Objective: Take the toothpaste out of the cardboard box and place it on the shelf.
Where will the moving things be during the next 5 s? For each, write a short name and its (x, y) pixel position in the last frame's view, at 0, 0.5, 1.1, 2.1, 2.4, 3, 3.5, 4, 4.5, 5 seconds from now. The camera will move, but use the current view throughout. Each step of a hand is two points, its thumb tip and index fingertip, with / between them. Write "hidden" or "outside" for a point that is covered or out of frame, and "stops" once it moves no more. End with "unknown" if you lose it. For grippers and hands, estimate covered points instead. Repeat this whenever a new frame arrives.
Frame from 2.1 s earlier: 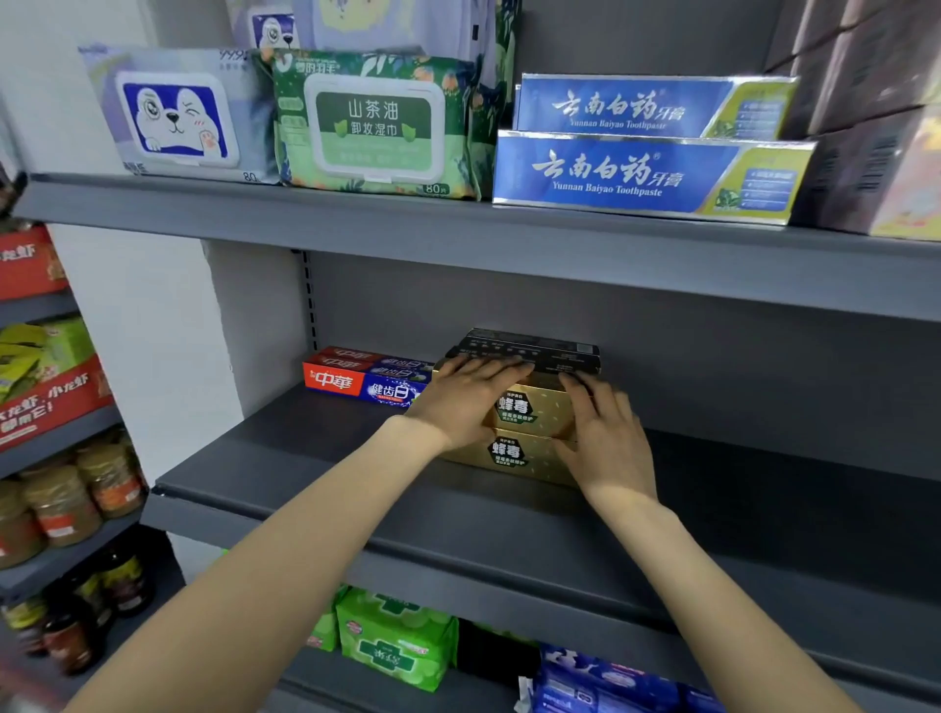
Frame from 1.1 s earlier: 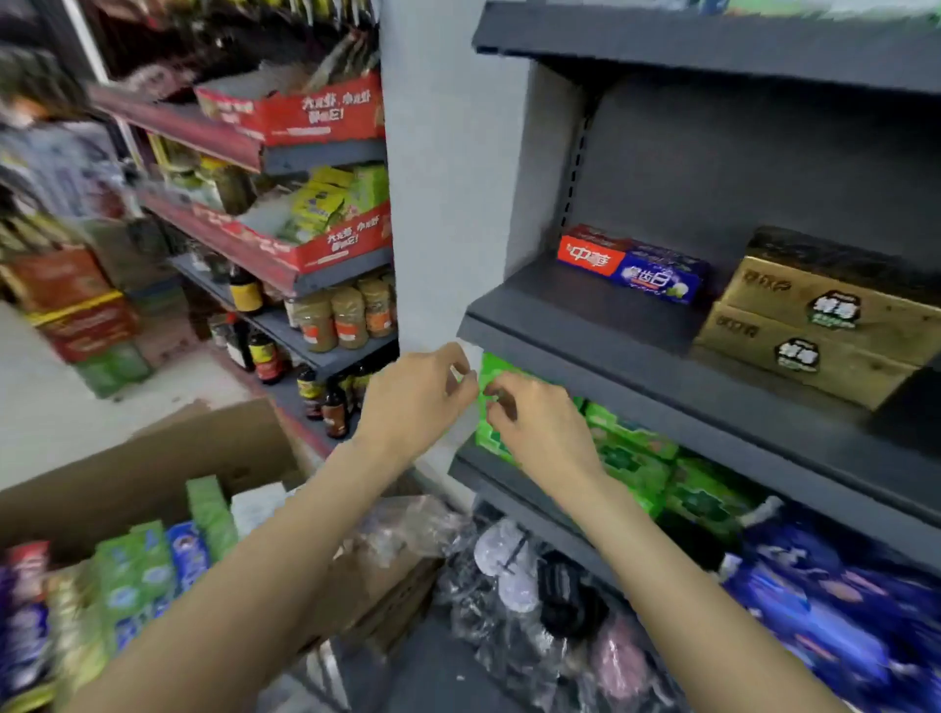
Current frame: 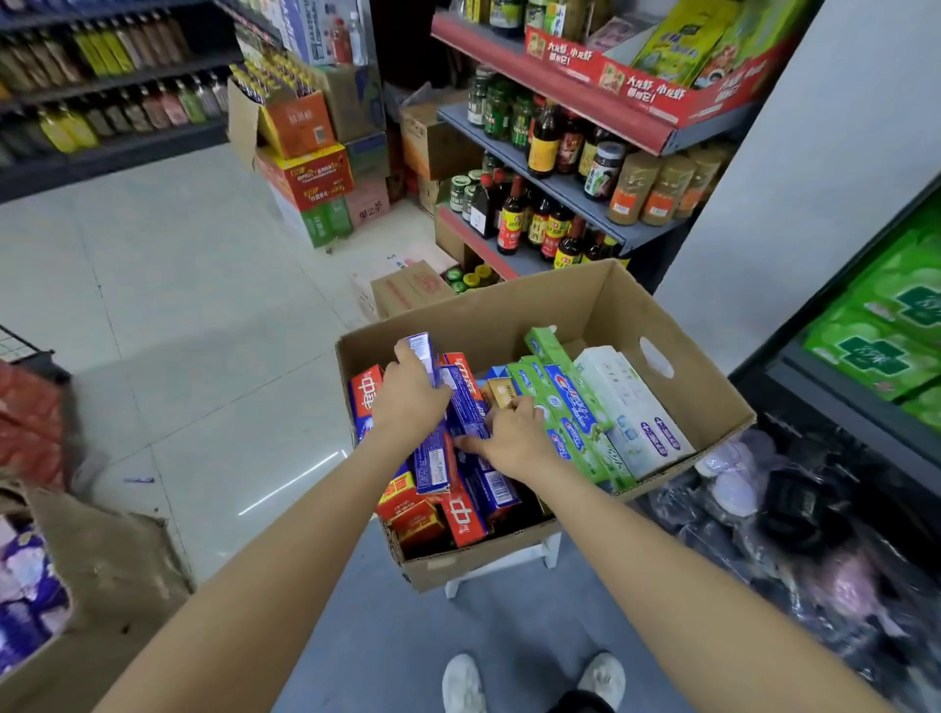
red and blue toothpaste box: (429, 419) (569, 324) outside outside outside outside outside outside outside outside
red and blue toothpaste box: (475, 426) (649, 337) outside outside outside outside outside stops
left hand: (447, 381)/(406, 348) (578, 273)/(548, 281) outside outside outside outside outside outside outside outside
right hand: (454, 437)/(486, 433) (651, 317)/(623, 337) outside outside outside outside outside outside outside outside

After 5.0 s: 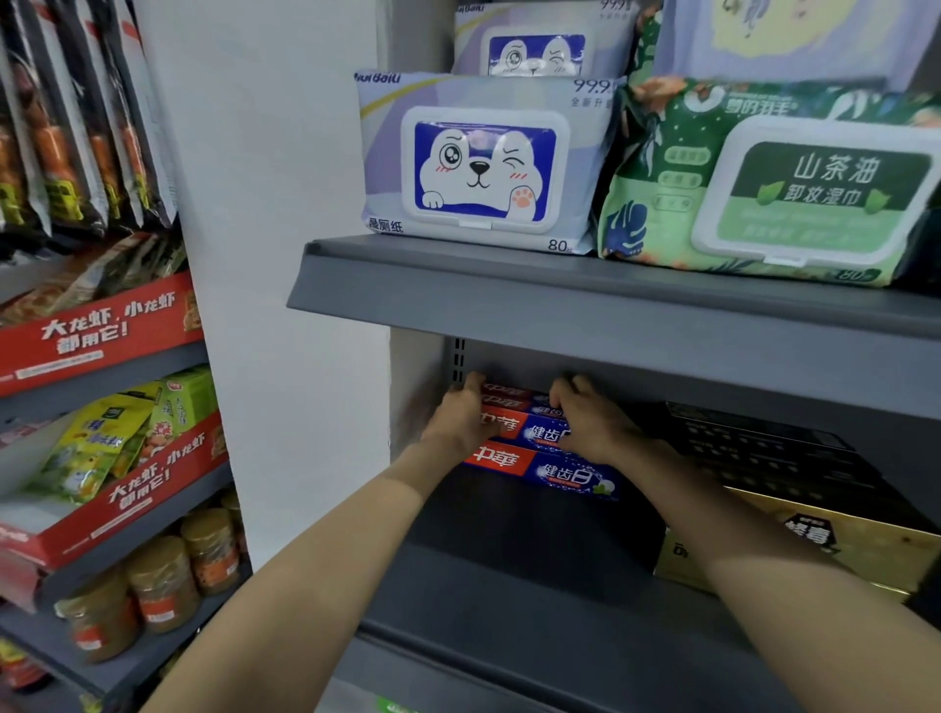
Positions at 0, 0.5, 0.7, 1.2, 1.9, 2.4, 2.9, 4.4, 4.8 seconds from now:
left hand: (503, 425)/(483, 377) (439, 482)/(442, 463) (332, 600)/(340, 591) outside unknown
right hand: (557, 443)/(550, 401) (499, 473)/(476, 464) (391, 583)/(357, 581) outside unknown

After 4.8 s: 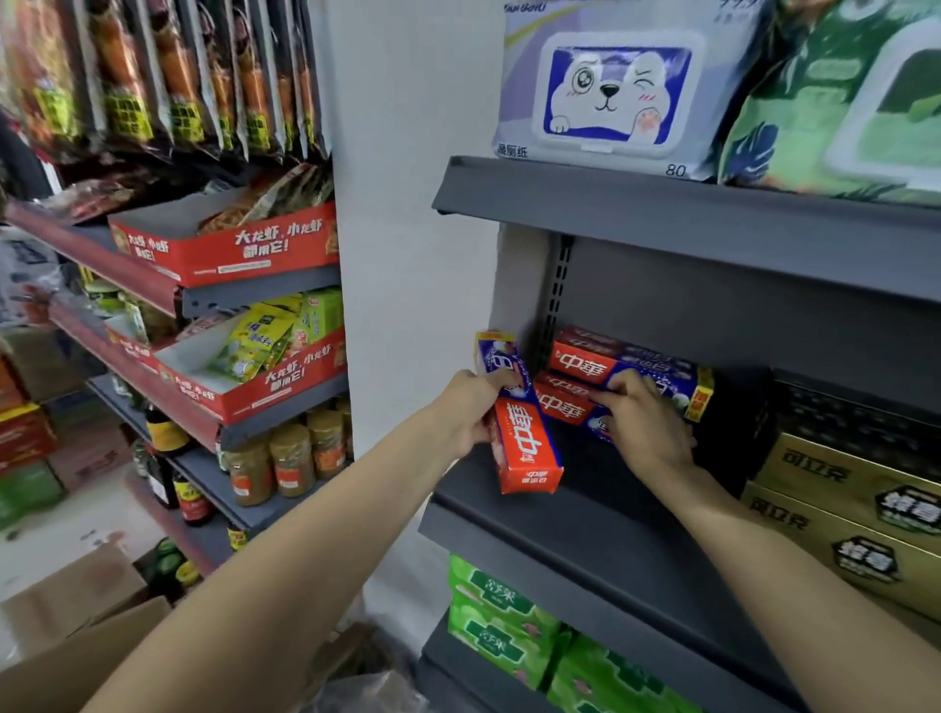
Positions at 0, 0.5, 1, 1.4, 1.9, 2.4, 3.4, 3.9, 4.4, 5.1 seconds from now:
red and blue toothpaste box: (516, 412) (565, 367) (614, 374) (617, 387) (606, 382) stops
red and blue toothpaste box: (594, 410) (609, 424) (616, 426) (616, 426) (616, 426) (616, 426) (616, 426) (616, 426) (616, 426) hidden
red and blue toothpaste box: outside outside outside outside outside outside outside outside outside (565, 430)
red and blue toothpaste box: hidden hidden hidden hidden hidden hidden outside outside outside (651, 417)
left hand: (521, 381)/(507, 382) (579, 375)/(597, 332) (621, 384)/(642, 353) (614, 388)/(634, 346) (512, 384)/(515, 378) (11, 703)/(30, 704) outside outside outside/(37, 606) (538, 367)/(477, 374)
right hand: (603, 411)/(595, 377) (623, 379)/(633, 365) (662, 392)/(676, 374) (672, 398)/(671, 380) (544, 407)/(533, 393) (71, 692)/(63, 682) outside outside (7, 682)/(22, 707) (619, 382)/(633, 352)

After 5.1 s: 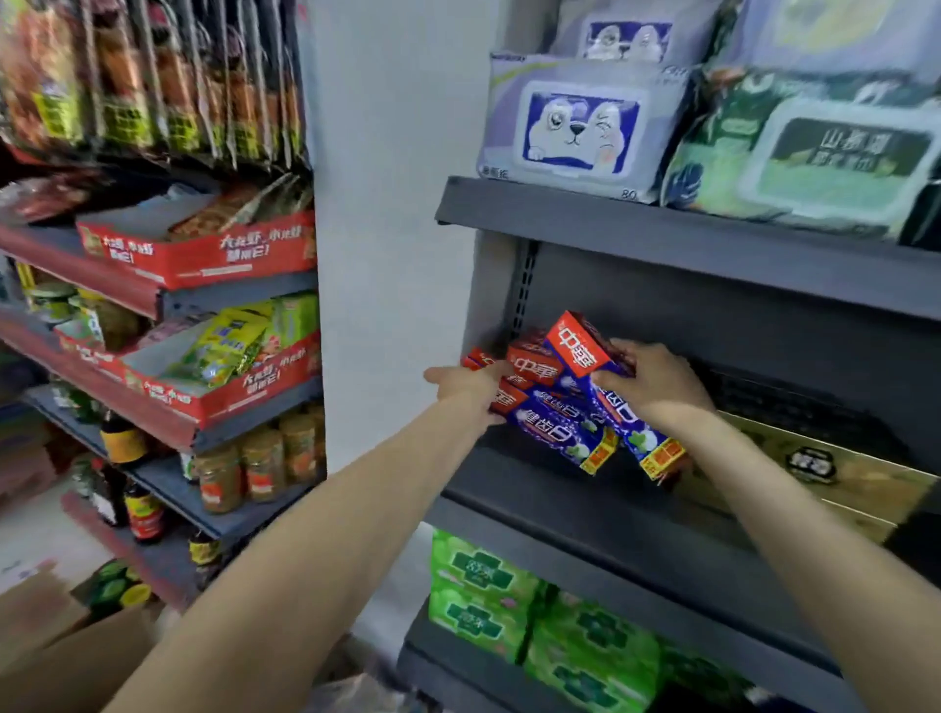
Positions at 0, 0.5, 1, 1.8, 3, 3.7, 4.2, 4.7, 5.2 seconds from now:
red and blue toothpaste box: (540, 415) (572, 420) (572, 423) (549, 421) stops
red and blue toothpaste box: (615, 394) (599, 379) (582, 372) (569, 384) stops
red and blue toothpaste box: hidden hidden hidden hidden hidden hidden outside outside (109, 706)
left hand: (513, 361)/(456, 370) (536, 366)/(512, 382) (529, 381)/(502, 382) (508, 374)/(501, 371) outside outside outside outside (158, 604)/(175, 612)
right hand: (585, 371)/(594, 346) (583, 362)/(593, 322) (573, 369)/(576, 328) (563, 386)/(555, 347) outside outside outside outside outside

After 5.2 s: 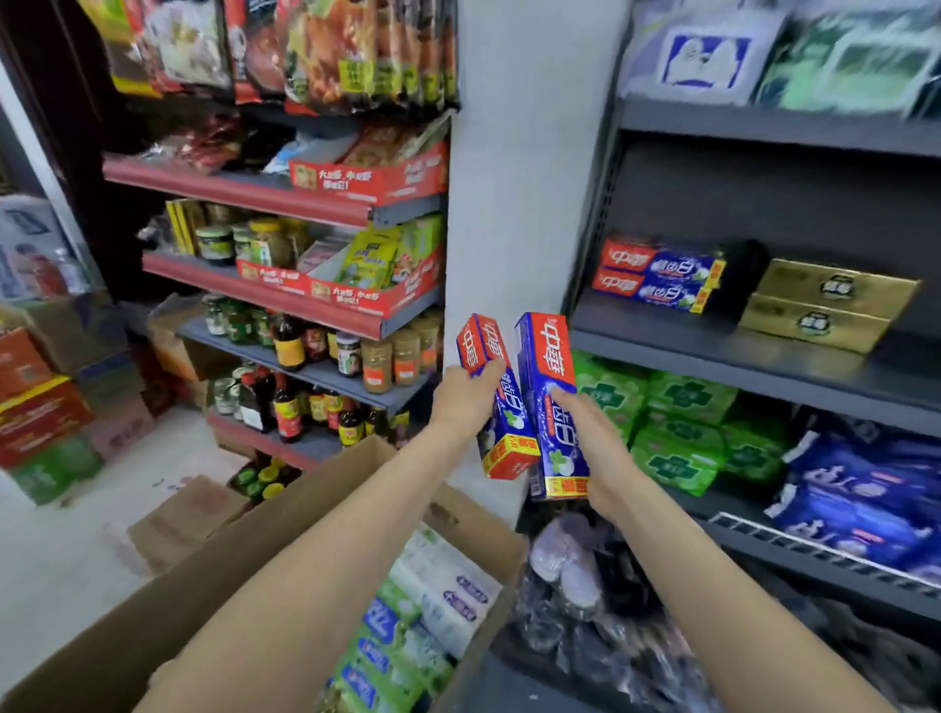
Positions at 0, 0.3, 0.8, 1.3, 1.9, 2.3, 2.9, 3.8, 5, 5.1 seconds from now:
red and blue toothpaste box: (497, 397) (635, 301) (654, 283) (660, 297) (650, 298) stops
red and blue toothpaste box: (553, 406) (715, 293) (751, 252) (698, 238) (662, 268) (656, 271) (661, 267) stops
left hand: (500, 356)/(490, 373) (634, 278)/(617, 290) (654, 261)/(601, 278) (630, 271)/(618, 281) (608, 232)/(610, 250) (628, 246)/(608, 251) (636, 262)/(613, 237) (469, 472)/(462, 488) (328, 704)/(279, 595) (327, 706)/(281, 594)
right hand: (545, 388)/(540, 400) (708, 279)/(711, 282) (752, 242)/(758, 239) (696, 236)/(706, 216) (664, 261)/(661, 237) (662, 288)/(659, 240) (661, 277)/(667, 229) (502, 480)/(495, 489) (364, 697)/(352, 626) (362, 701)/(346, 633)

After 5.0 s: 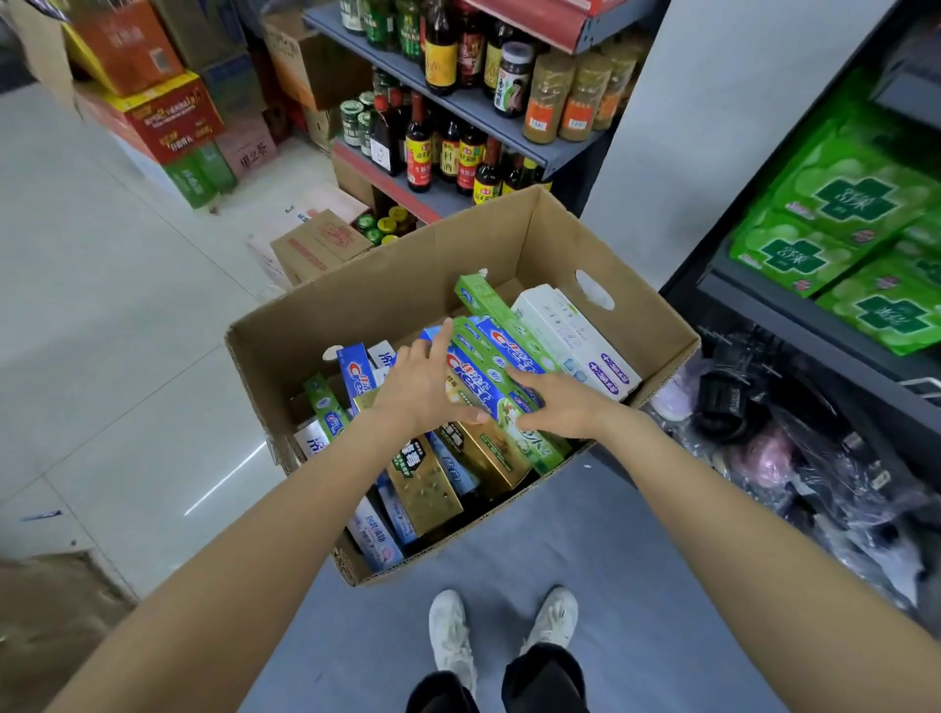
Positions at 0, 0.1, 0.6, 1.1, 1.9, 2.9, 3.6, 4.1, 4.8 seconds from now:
green and blue Crest toothpaste box: (500, 400) (498, 399) (505, 390) (549, 362) (579, 359) outside outside outside outside
green and blue Crest toothpaste box: (518, 363) (518, 363) (518, 363) (518, 363) (528, 361) outside outside outside outside
left hand: (489, 415)/(447, 316) (488, 415)/(447, 316) (489, 411)/(438, 322) (459, 354)/(435, 333) (528, 388)/(527, 350) (937, 279)/(882, 254) outside outside outside
right hand: (518, 419)/(507, 363) (517, 422)/(503, 367) (505, 396)/(510, 366) (523, 373)/(552, 358) (553, 358)/(577, 355) outside/(934, 265) outside outside outside

